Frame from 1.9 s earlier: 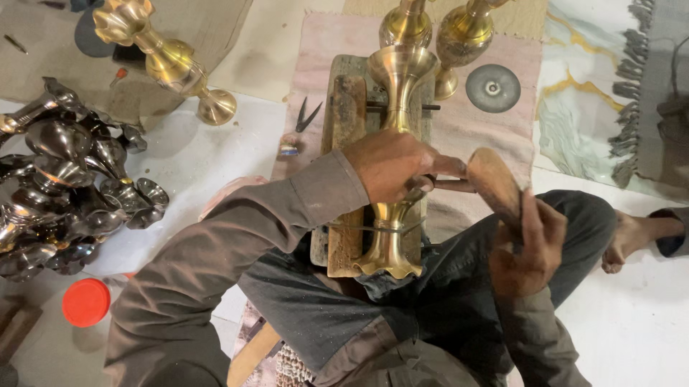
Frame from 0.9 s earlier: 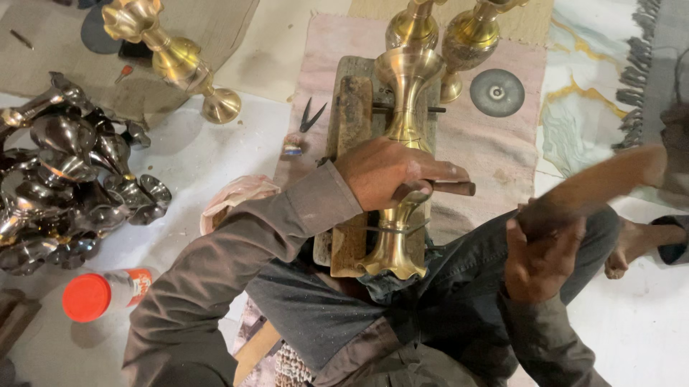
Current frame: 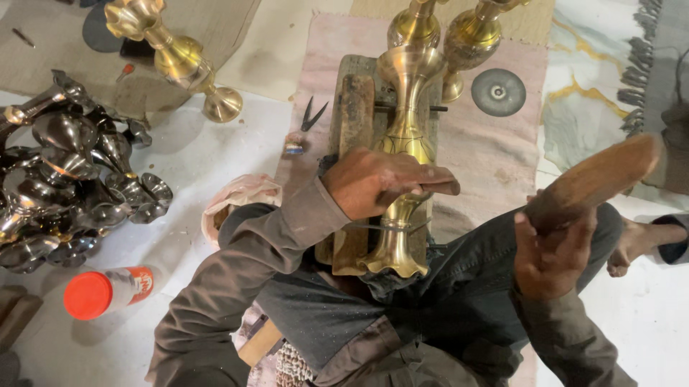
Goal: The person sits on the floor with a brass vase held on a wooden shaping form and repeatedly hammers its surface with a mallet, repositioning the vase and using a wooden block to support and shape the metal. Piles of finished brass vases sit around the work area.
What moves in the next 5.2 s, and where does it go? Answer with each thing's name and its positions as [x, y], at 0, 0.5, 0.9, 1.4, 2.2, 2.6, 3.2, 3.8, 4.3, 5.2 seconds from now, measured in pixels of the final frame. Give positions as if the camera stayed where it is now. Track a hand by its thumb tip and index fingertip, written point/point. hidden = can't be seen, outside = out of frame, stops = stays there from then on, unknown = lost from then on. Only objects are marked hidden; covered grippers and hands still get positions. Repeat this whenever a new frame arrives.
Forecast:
wooden mallet stick: [587, 187] [566, 198] [495, 194] [530, 192] [482, 186] [498, 193] [470, 194] [484, 157] [520, 78] [464, 22]
small engraving chisel: [433, 187] [430, 191] [413, 191] [414, 192] [402, 194] [396, 195] [389, 159] [383, 123] [389, 105] [375, 109]
left hand: [415, 196]/[452, 185] [414, 202]/[449, 176] [405, 199]/[436, 181] [396, 192]/[431, 178] [394, 192]/[413, 178] [376, 196]/[406, 179] [381, 202]/[392, 186] [384, 127]/[371, 101] [393, 101]/[377, 91] [380, 108]/[361, 92]
right hand: [529, 217]/[594, 184] [521, 212]/[567, 196] [525, 209]/[524, 181] [527, 204]/[563, 175] [525, 201]/[504, 175] [535, 195]/[536, 165] [529, 193]/[493, 175] [517, 193]/[511, 150] [484, 112]/[488, 104] [445, 54]/[446, 55]

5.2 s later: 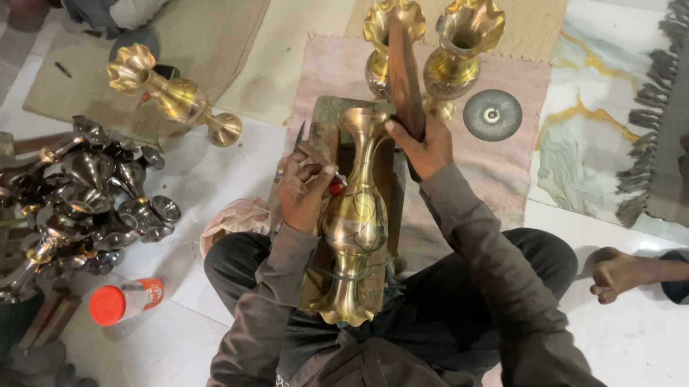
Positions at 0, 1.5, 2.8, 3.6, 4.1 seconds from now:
wooden mallet stick: [406, 88] [395, 90] [414, 97] [391, 97] [386, 94]
small engraving chisel: [327, 167] [351, 158] [335, 163] [346, 158] [348, 158]
left hand: [330, 167]/[315, 149] [359, 169]/[336, 134] [344, 170]/[322, 141] [356, 168]/[330, 141] [357, 169]/[334, 142]
right hand: [385, 121]/[394, 116] [438, 115]/[412, 72] [450, 123]/[437, 85] [437, 111]/[412, 78] [439, 105]/[401, 71]

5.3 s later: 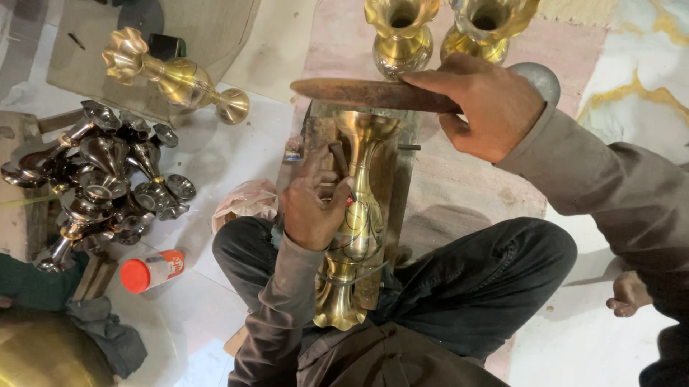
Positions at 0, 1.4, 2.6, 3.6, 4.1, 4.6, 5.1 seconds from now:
wooden mallet stick: [388, 96] [424, 224] [468, 226] [492, 183] [474, 176] [466, 163] [433, 151]
small engraving chisel: [343, 167] [362, 178] [396, 198] [394, 184] [389, 178] [382, 171] [365, 165]
left hand: [351, 182]/[326, 143] [369, 196]/[389, 154] [378, 207]/[411, 199] [377, 197]/[403, 172] [375, 194]/[397, 166] [369, 190]/[384, 157] [363, 186]/[371, 151]
right hand: [446, 115]/[407, 74] [444, 259]/[440, 219] [469, 263]/[483, 228] [472, 233]/[496, 190] [468, 218]/[482, 183] [477, 197]/[476, 160] [476, 179]/[449, 140]

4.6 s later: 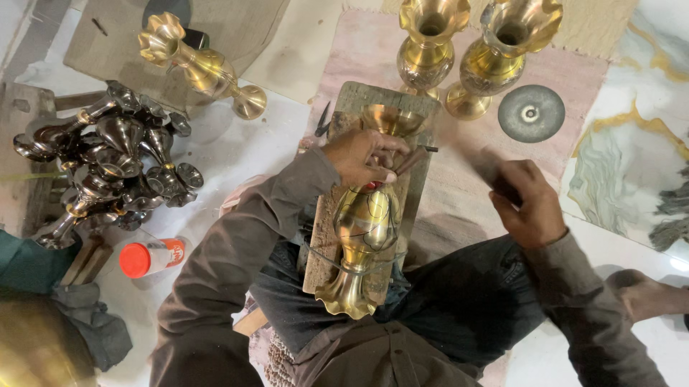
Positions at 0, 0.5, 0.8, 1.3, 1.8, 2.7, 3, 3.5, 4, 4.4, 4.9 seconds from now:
wooden mallet stick: [484, 163] [457, 147] [455, 129] [443, 109] [440, 113] [415, 105] [412, 119] [396, 110] [412, 127] [417, 131] [409, 130]
small engraving chisel: [404, 166] [388, 158] [381, 156] [369, 157] [363, 161] [355, 168] [353, 174] [352, 179] [356, 182] stops
left hand: [391, 182]/[406, 153] [385, 178]/[394, 146] [382, 175]/[385, 142] [376, 174]/[370, 139] [371, 177]/[358, 136] [365, 184]/[340, 149] [362, 188]/[333, 154] [364, 194]/[336, 164] [366, 194]/[336, 163] [368, 195]/[343, 166] [370, 196]/[345, 166]
right hand: [493, 197]/[495, 160] [496, 177]/[474, 137] [493, 164]/[478, 120] [480, 138]/[459, 90] [472, 133]/[441, 96] [454, 118]/[412, 84] [461, 118]/[408, 103] [458, 121]/[403, 88] [464, 127]/[401, 114] [463, 129]/[403, 114] [468, 144]/[417, 108]

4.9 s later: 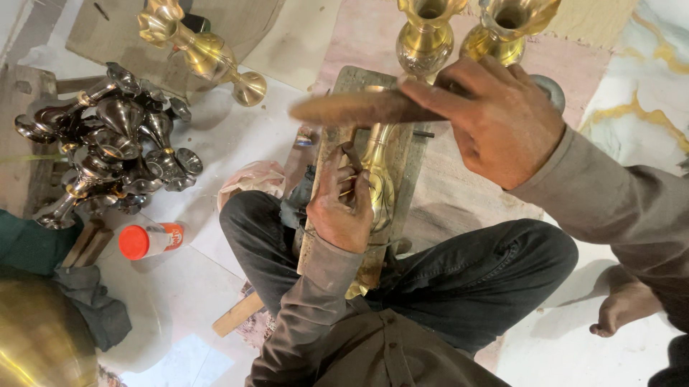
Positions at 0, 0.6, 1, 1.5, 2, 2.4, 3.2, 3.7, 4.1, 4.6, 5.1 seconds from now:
wooden mallet stick: [401, 106] [411, 107] [428, 114] [444, 122] [470, 109] [461, 131] [476, 166] [470, 185] [465, 197] [465, 211] [483, 227]
small engraving chisel: [354, 162] [359, 161] [370, 158] [380, 157] [383, 158] [386, 156] [400, 162] [410, 174] [413, 179] [414, 191] [412, 198]
left hand: [364, 176]/[339, 145] [365, 177]/[344, 142] [373, 174]/[357, 138] [380, 176]/[373, 135] [381, 176]/[377, 133] [383, 175]/[384, 132] [393, 177]/[408, 135] [395, 184]/[428, 154] [395, 192]/[429, 164] [393, 197]/[432, 179] [393, 204]/[437, 192]
right hand: [459, 122]/[408, 82] [471, 121]/[423, 84] [492, 129]/[444, 95] [493, 144]/[464, 99] [487, 153]/[492, 100] [495, 163]/[481, 117] [483, 197]/[484, 159] [485, 221]/[487, 181] [472, 235]/[480, 196] [466, 246]/[480, 211] [464, 253]/[494, 224]

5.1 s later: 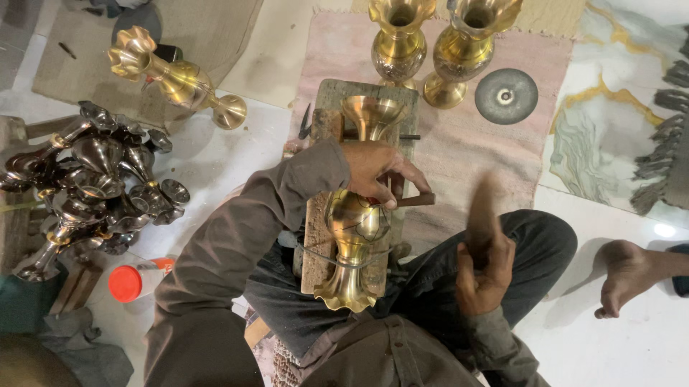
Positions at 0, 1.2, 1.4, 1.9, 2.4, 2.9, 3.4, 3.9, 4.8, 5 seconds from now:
wooden mallet stick: [482, 220] [434, 190] [436, 184] [440, 115] [433, 109] [419, 102] [409, 112] [411, 96] [417, 94] [409, 101]
small engraving chisel: [410, 201] [373, 145] [372, 146] [370, 146] [370, 147] [362, 147] [355, 151] stops
left hand: [392, 209]/[433, 192] [365, 167]/[373, 123] [364, 168]/[373, 125] [365, 167]/[374, 124] [366, 166]/[369, 125] [361, 168]/[356, 126] [360, 169]/[349, 126] [360, 172]/[343, 132] stops
right hand: [467, 249]/[493, 217] [465, 213]/[445, 179] [479, 204]/[451, 170] [457, 162]/[462, 113] [454, 148]/[447, 98] [451, 136]/[438, 90] [453, 132]/[421, 98] [445, 122]/[422, 75] [446, 122]/[427, 72] [451, 122]/[423, 82]

